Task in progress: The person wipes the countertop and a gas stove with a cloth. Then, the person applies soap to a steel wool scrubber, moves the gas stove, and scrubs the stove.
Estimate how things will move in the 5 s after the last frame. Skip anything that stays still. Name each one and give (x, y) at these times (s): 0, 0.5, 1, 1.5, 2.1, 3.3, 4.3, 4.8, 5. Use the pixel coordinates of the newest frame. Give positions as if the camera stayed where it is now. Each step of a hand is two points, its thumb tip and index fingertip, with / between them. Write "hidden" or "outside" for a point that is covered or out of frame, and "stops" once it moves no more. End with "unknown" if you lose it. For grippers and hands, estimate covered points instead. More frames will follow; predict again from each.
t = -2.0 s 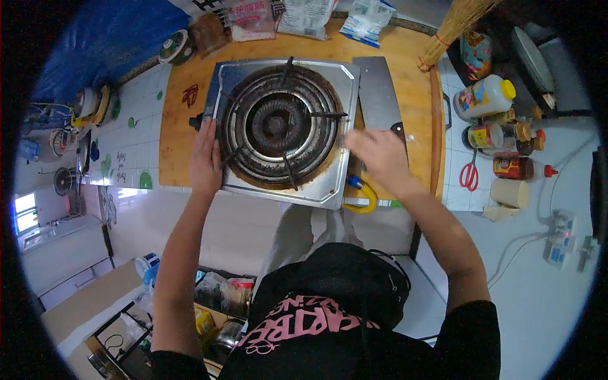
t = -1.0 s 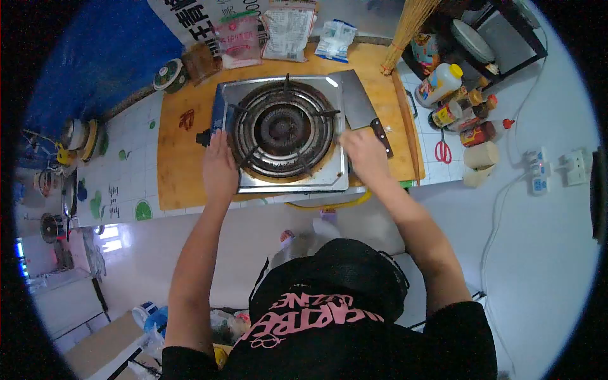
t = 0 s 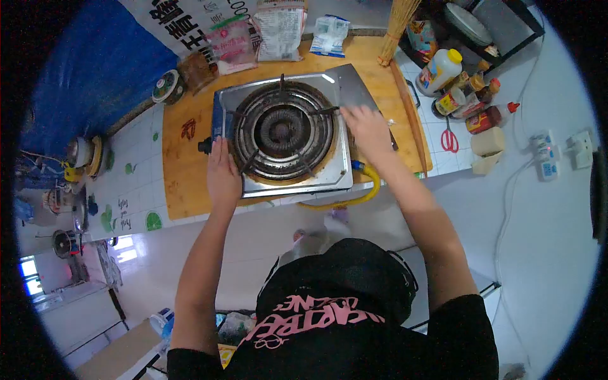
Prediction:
steel wool scrubber: (346, 122) (355, 133) (345, 135) (343, 145) (344, 178) (349, 161) (345, 155) (334, 189) (347, 172)
right hand: (352, 125)/(346, 112) (355, 110)/(353, 105) (341, 127)/(341, 124) (341, 130)/(343, 130) (336, 162)/(338, 160) (342, 137)/(345, 138) (342, 132)/(345, 132) (333, 159)/(334, 160) (342, 146)/(343, 147)

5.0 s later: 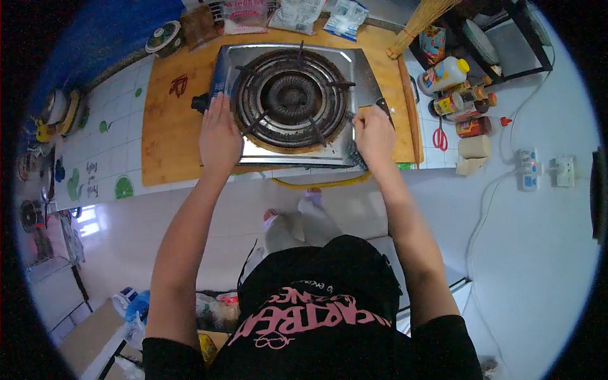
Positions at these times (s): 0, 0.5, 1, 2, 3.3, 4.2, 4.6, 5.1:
steel wool scrubber: (355, 150) (335, 173) (352, 156) (351, 162) (356, 126) (360, 128) (367, 107) (364, 123)
right hand: (355, 123)/(355, 124) (336, 147)/(337, 149) (352, 129)/(354, 131) (346, 133)/(346, 134) (356, 101)/(358, 101) (357, 104)/(359, 104) (366, 80)/(366, 82) (359, 99)/(355, 98)

